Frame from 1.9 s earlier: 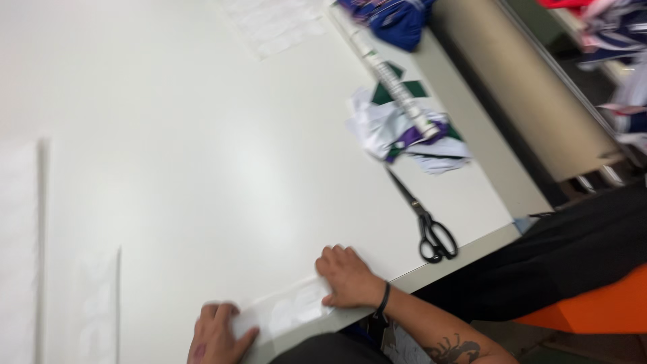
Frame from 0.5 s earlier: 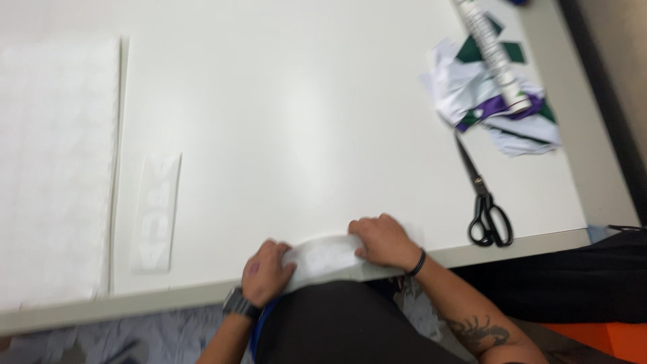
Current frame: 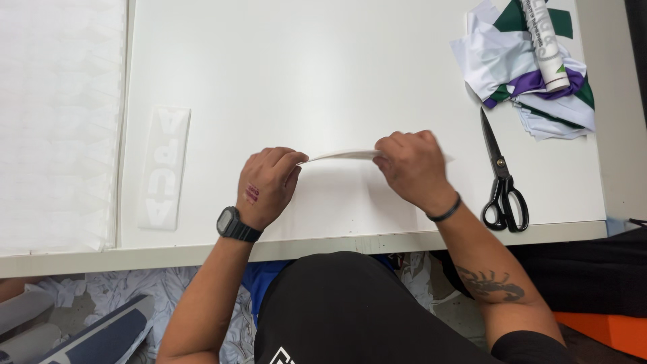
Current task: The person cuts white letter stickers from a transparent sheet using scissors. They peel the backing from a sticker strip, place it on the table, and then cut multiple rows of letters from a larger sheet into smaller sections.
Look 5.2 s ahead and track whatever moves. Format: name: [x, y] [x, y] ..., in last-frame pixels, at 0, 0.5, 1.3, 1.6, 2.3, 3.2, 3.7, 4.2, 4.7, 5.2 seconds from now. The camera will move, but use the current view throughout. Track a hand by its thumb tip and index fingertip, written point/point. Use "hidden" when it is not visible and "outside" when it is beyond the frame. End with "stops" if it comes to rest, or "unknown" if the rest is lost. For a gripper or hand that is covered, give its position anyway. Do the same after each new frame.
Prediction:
bunch of white letter sticker strips: [349, 155] [329, 164] [355, 163] [356, 157] [342, 163] [342, 159] [344, 157] [340, 158] [336, 135] [340, 134]
left hand: [298, 168]/[302, 160] [291, 192]/[282, 157] [304, 182]/[305, 167] [307, 187]/[304, 164] [313, 188]/[299, 149] [313, 178]/[306, 154] [310, 175]/[305, 162] [292, 179]/[292, 158] [286, 141]/[287, 119] [284, 146]/[291, 128]
right hand: [378, 161]/[381, 154] [373, 176]/[371, 164] [388, 207]/[418, 160] [375, 197]/[408, 151] [370, 189]/[381, 156] [359, 194]/[367, 164] [368, 190]/[369, 166] [376, 187]/[377, 167] [381, 144]/[381, 137] [381, 148]/[385, 124]

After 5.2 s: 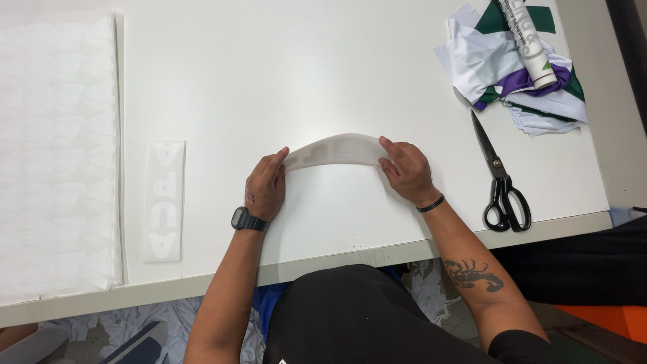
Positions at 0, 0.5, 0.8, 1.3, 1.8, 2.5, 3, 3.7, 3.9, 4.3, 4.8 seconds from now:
bunch of white letter sticker strips: [336, 149] [337, 161] [342, 190] [347, 204] [344, 203] [342, 197] [340, 195] [342, 200] [345, 197] [346, 194] [333, 192]
left hand: [282, 165]/[286, 148] [282, 177]/[283, 168] [329, 205]/[332, 147] [315, 151]/[378, 154] [317, 144]/[370, 145] [316, 128]/[378, 144] [316, 129]/[364, 129] [331, 146]/[375, 148] [313, 138]/[369, 136] [317, 136]/[370, 140] [341, 170]/[364, 162]
right hand: [378, 158]/[379, 135] [381, 158]/[382, 146] [377, 178]/[348, 148] [351, 157]/[332, 111] [347, 141]/[335, 130] [378, 156]/[345, 120] [347, 143]/[339, 104] [347, 136]/[346, 134] [343, 132]/[335, 119] [345, 131]/[337, 120] [355, 127]/[357, 130]

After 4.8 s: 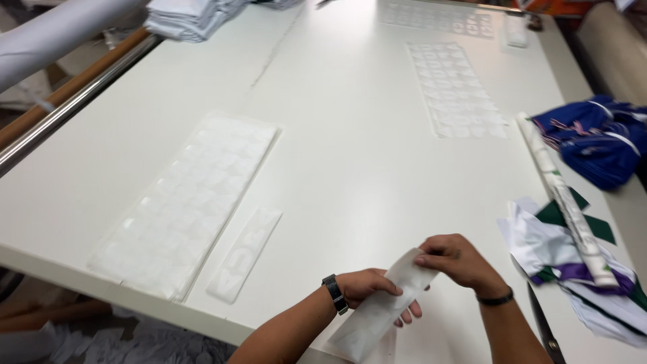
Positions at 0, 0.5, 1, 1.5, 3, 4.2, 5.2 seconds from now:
bunch of white letter sticker strips: [384, 306] [391, 308] [393, 318] [397, 321] [397, 286] [350, 287] [358, 284]
left hand: [398, 289]/[419, 291] [390, 301]/[417, 302] [386, 310]/[419, 315] [382, 309]/[427, 326] [372, 313]/[397, 317] [346, 270]/[369, 261] [359, 269]/[378, 256]
right hand: [419, 258]/[420, 261] [445, 255]/[414, 225] [435, 267]/[406, 246] [435, 269]/[411, 246] [428, 239]/[417, 218] [400, 282]/[375, 259] [363, 294]/[355, 295]

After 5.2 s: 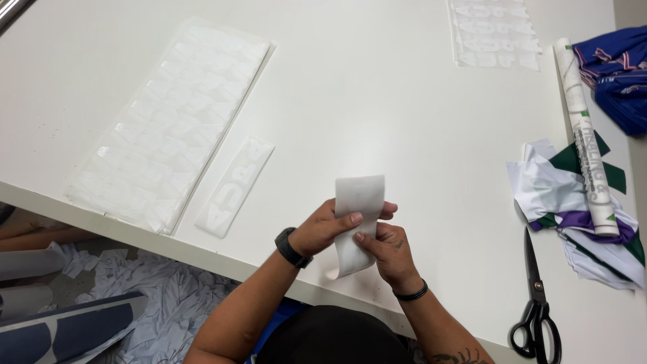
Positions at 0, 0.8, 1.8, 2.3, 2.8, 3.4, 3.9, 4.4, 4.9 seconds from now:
bunch of white letter sticker strips: [357, 224] [350, 241] [359, 244] [365, 239] [351, 230] [244, 196] [235, 190] [236, 186] [229, 184]
left hand: [360, 212]/[381, 197] [352, 217]/[381, 221] [370, 206]/[386, 220] [372, 229]/[389, 223] [361, 215]/[379, 212] [218, 228]/[209, 225] [210, 221]/[196, 219] [234, 227]/[198, 207] [231, 220]/[194, 199]
right hand: [361, 234]/[353, 234] [393, 232]/[362, 170] [366, 231]/[391, 169] [373, 215]/[375, 193] [367, 194]/[372, 195] [257, 148]/[263, 149] [250, 146]/[257, 145] [248, 144]/[256, 135] [254, 138]/[255, 123]

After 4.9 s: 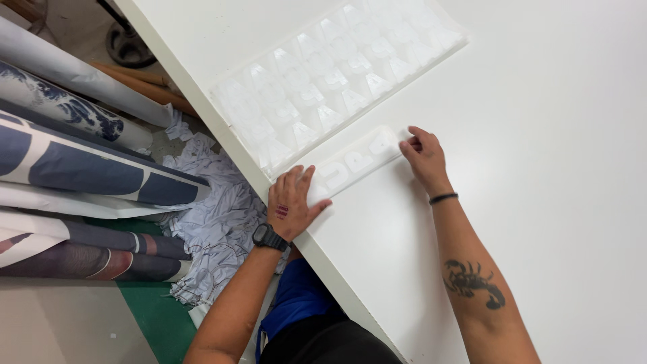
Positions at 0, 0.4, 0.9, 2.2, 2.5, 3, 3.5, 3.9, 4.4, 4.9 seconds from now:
large transparent sheet of white letters: [339, 79] [339, 71] [345, 73] [514, 134] [495, 277] [478, 324] [491, 265] [491, 268] [494, 274] [565, 348]
left hand: [329, 201]/[310, 165] [303, 136]/[301, 138] [308, 101]/[312, 91] [565, 248]/[554, 248] outside [384, 334]/[362, 312] [385, 281]/[399, 250] [382, 292]/[394, 263] [380, 296]/[396, 268] [441, 345]/[459, 318]
right hand: [397, 137]/[406, 122] [442, 226]/[447, 209] [464, 248]/[464, 230] [534, 311]/[506, 279] outside [467, 359]/[508, 345] outside outside outside outside

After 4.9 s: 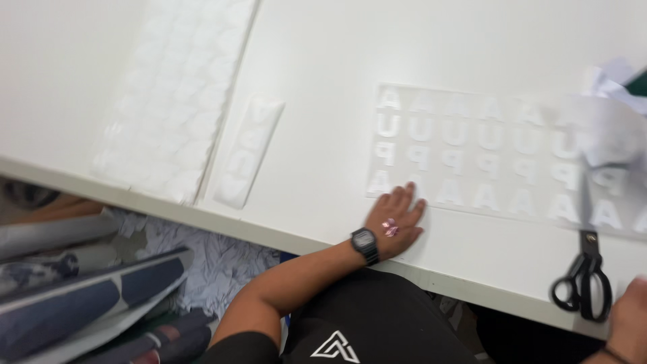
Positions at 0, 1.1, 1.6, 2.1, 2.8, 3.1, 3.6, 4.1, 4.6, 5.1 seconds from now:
black scissors: [588, 246] [518, 321] [420, 300] [412, 277] [411, 276] [410, 270] stops
left hand: [419, 230]/[419, 199] [385, 213]/[379, 191] [384, 209]/[384, 180] [391, 215]/[386, 181] [392, 210]/[381, 171] [390, 211]/[381, 172] [390, 211]/[383, 173] [392, 216]/[384, 173] [396, 226]/[399, 220] [398, 223]/[403, 221]
right hand: [640, 268]/[634, 273] [498, 359]/[495, 358] [423, 347]/[416, 355] [412, 316]/[414, 330] [408, 315]/[412, 333] [408, 313]/[411, 332] stops

